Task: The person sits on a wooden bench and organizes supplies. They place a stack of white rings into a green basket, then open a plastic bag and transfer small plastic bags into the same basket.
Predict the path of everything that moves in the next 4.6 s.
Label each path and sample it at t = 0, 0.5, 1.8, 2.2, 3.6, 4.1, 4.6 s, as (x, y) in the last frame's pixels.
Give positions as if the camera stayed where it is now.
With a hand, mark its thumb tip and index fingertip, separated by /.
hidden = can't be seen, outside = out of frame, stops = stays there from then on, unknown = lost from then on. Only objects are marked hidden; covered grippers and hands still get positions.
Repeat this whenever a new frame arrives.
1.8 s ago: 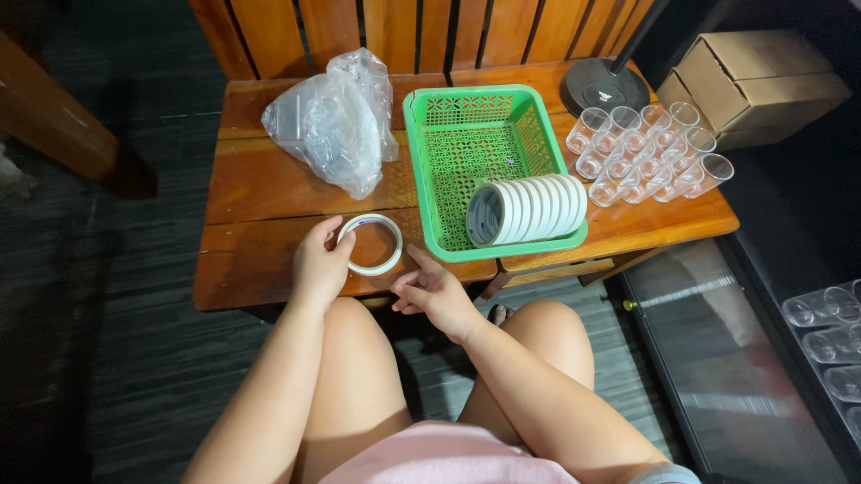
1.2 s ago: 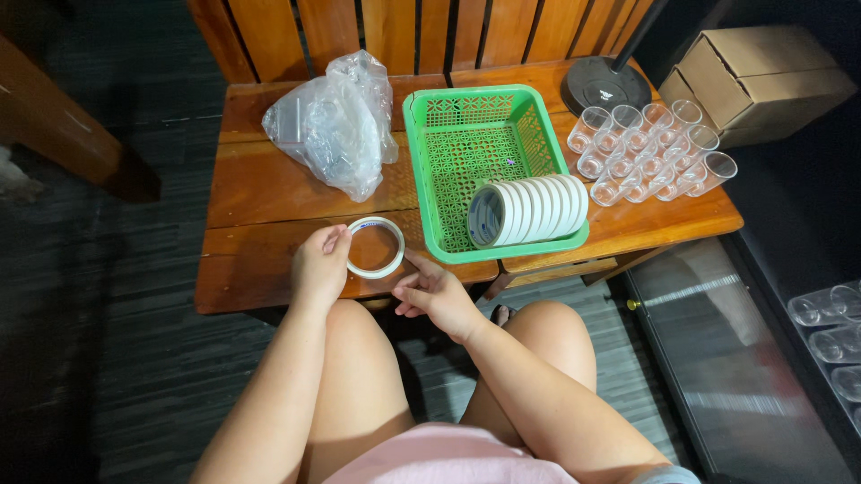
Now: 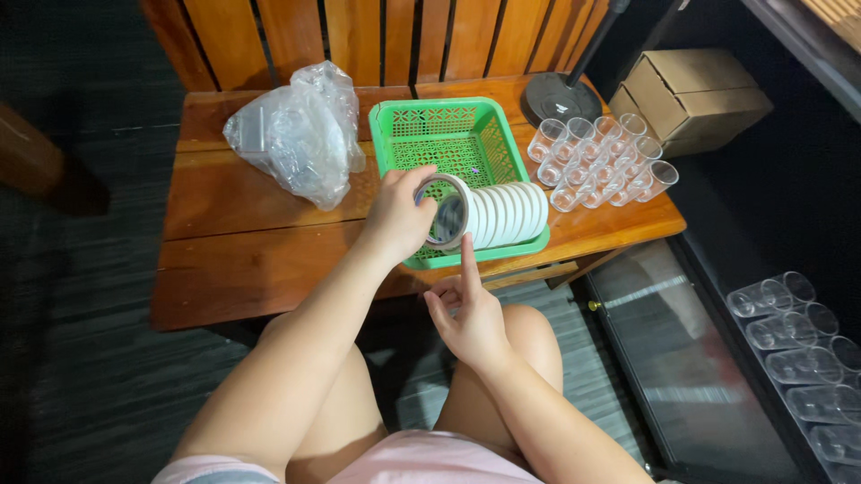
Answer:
white tape ring: (441, 211) (442, 217) (447, 223) (446, 223) (525, 203) stops
green plastic basket: (455, 180) (455, 180) (455, 180) (455, 180) (455, 180) (457, 181) (454, 200)
left hand: (429, 208)/(433, 176) (437, 211)/(439, 190) (451, 218)/(444, 201) (451, 216)/(441, 192) (371, 281)/(375, 266) (409, 280)/(399, 250) (403, 267)/(384, 242)
right hand: (434, 305)/(473, 244) (433, 307)/(469, 246) (435, 309)/(470, 249) (438, 305)/(473, 248) (600, 420)/(577, 432) (483, 273)/(488, 274) (483, 274)/(488, 271)

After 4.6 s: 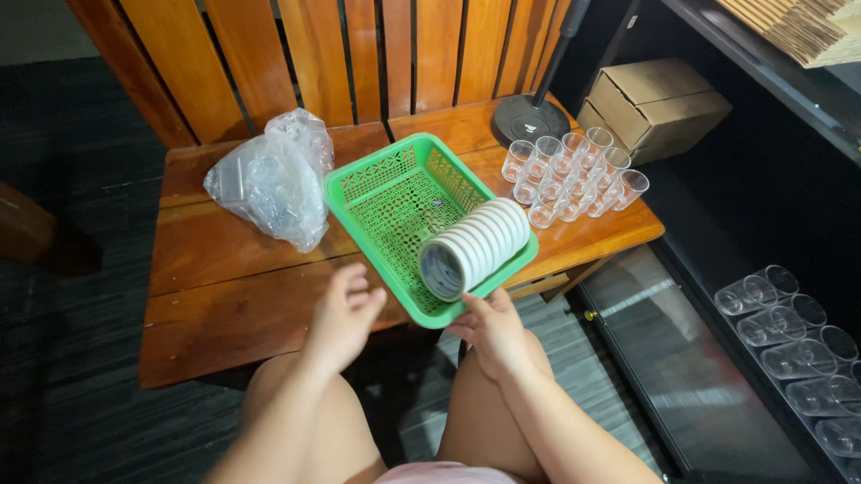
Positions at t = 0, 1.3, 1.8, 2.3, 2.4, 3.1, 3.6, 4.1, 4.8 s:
stack of white tape rings: (480, 243) (480, 243) (480, 243) (487, 186) (490, 186) (491, 188) (489, 187) (482, 188) (482, 188)
left hand: (385, 300)/(365, 276) (360, 275)/(344, 254) (366, 270)/(342, 245) (458, 173)/(442, 175) (462, 167)/(445, 173) (486, 166)/(457, 170) (478, 170)/(454, 171) (456, 206)/(431, 200) (310, 227)/(312, 197)
right hand: (464, 299)/(470, 295) (543, 257)/(552, 247) (555, 249)/(562, 243) (485, 273)/(488, 253) (477, 277)/(478, 254) (463, 282)/(471, 259) (456, 291)/(468, 274) (456, 289)/(468, 273) (468, 282)/(470, 279)

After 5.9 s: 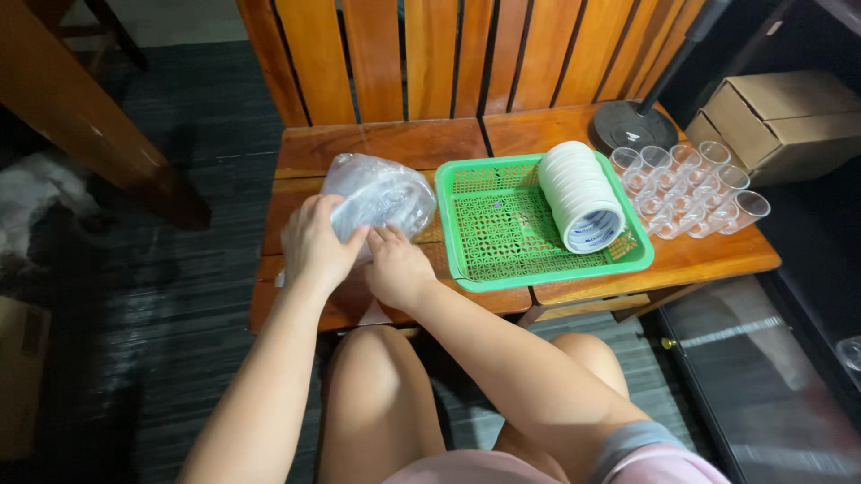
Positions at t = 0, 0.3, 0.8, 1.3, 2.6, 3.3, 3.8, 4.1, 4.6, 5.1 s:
large clear plastic bag: (373, 204) (366, 215) (373, 213) (375, 207) (363, 186) (355, 194) (357, 202) (349, 186) (348, 196) (347, 206)
left hand: (358, 232)/(340, 209) (322, 188)/(315, 198) (344, 194)/(341, 194) (347, 154)/(343, 163) (352, 132)/(343, 121) (292, 176)/(304, 173) (302, 176)/(319, 176) (278, 162)/(301, 160) (275, 176)/(289, 166) (323, 190)/(309, 187)
right hand: (366, 269)/(370, 245) (376, 253)/(376, 239) (353, 236)/(397, 206) (354, 243)/(403, 207) (378, 161)/(386, 159) (392, 167)/(396, 168) (390, 187)/(402, 186) (385, 164)/(390, 164) (383, 170)/(397, 168) (377, 199)/(394, 193)

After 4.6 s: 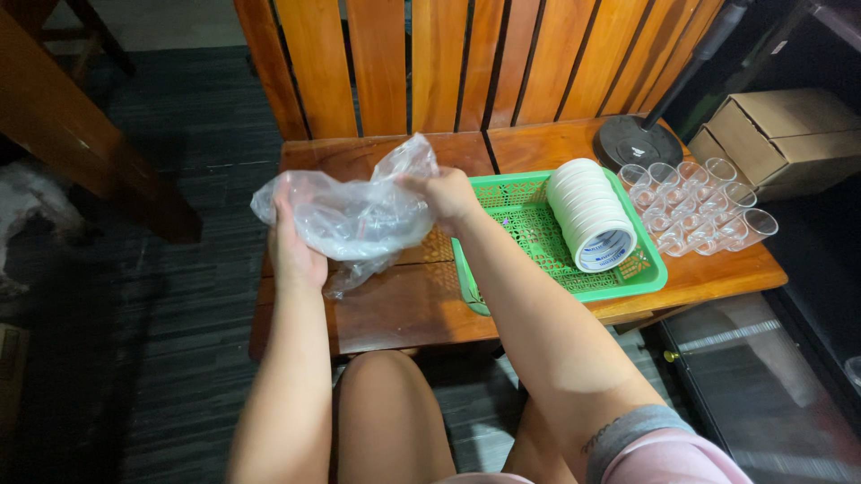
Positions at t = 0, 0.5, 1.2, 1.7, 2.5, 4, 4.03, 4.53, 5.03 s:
large clear plastic bag: (354, 212) (352, 222) (351, 209) (359, 178) (333, 167) (384, 167) (384, 165) (390, 156) (426, 105)
left hand: (284, 198)/(296, 185) (332, 211)/(316, 206) (292, 188)/(303, 174) (289, 200)/(322, 181) (295, 206)/(327, 185) (334, 145)/(336, 131) (335, 142)/(339, 127) (329, 146)/(334, 137) (385, 177)/(330, 142)
right hand: (395, 188)/(407, 186) (386, 217)/(402, 210) (384, 189)/(388, 183) (396, 154)/(397, 157) (339, 144)/(340, 148) (433, 163)/(435, 161) (436, 161)/(438, 161) (449, 141)/(447, 144) (513, 109)/(490, 108)

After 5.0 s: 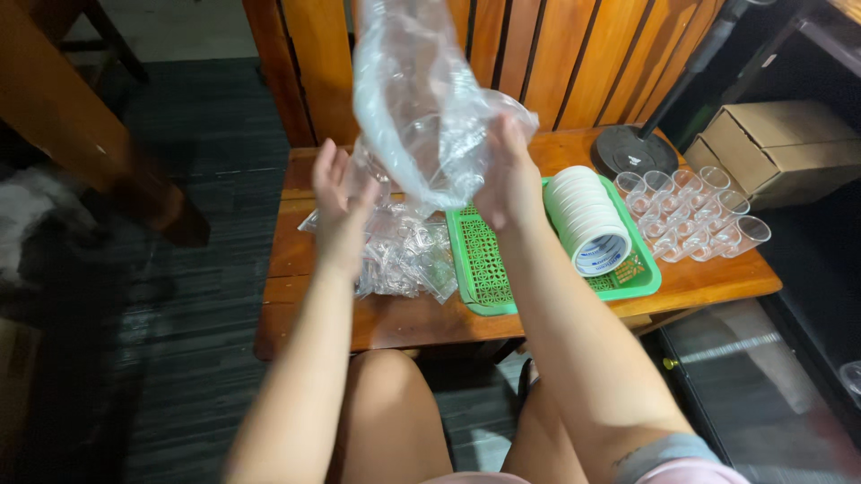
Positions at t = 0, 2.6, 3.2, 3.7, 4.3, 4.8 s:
right hand: (506, 118)/(485, 117) (540, 300)/(537, 310) (485, 327)/(489, 334) (388, 330)/(386, 314) (361, 309)/(373, 287) (371, 292)/(373, 293)

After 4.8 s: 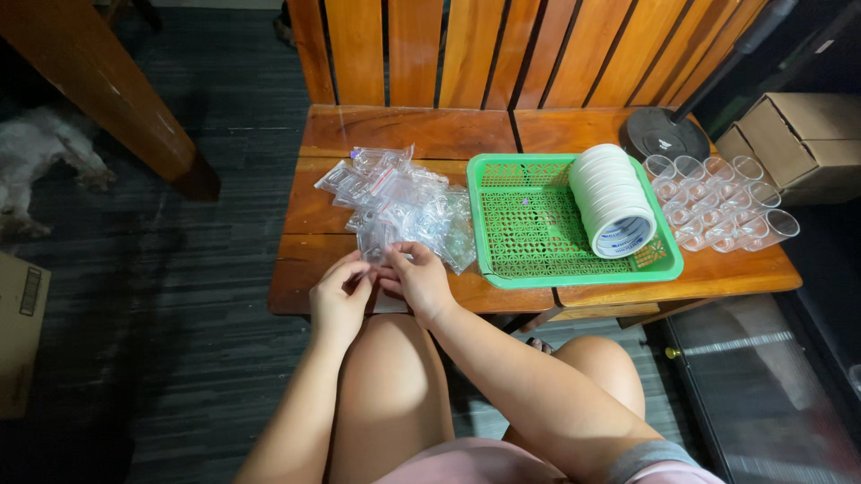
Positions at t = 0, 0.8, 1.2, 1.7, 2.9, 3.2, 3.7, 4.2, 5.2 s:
small clear zip bag: (375, 239) (461, 194) (515, 183) (502, 208) (508, 216) stops
small clear zip bag with red strip: (381, 184) (381, 184) (381, 184) (381, 184) (381, 184) (381, 184) (401, 190) (400, 188) (495, 174)
left hand: (371, 281)/(371, 272) (451, 252)/(454, 238) (505, 225)/(510, 213) (496, 239)/(498, 241) (416, 208)/(414, 203) (406, 216)/(404, 207) (412, 220)/(399, 205) (415, 218)/(404, 205) (496, 215)/(488, 195)
right hand: (387, 255)/(388, 256) (468, 231)/(478, 212) (520, 214)/(530, 199) (506, 231)/(511, 217) (507, 201)/(510, 188) (457, 193)/(453, 185) (417, 199)/(417, 196) (419, 202)/(413, 187) (511, 196)/(517, 182)

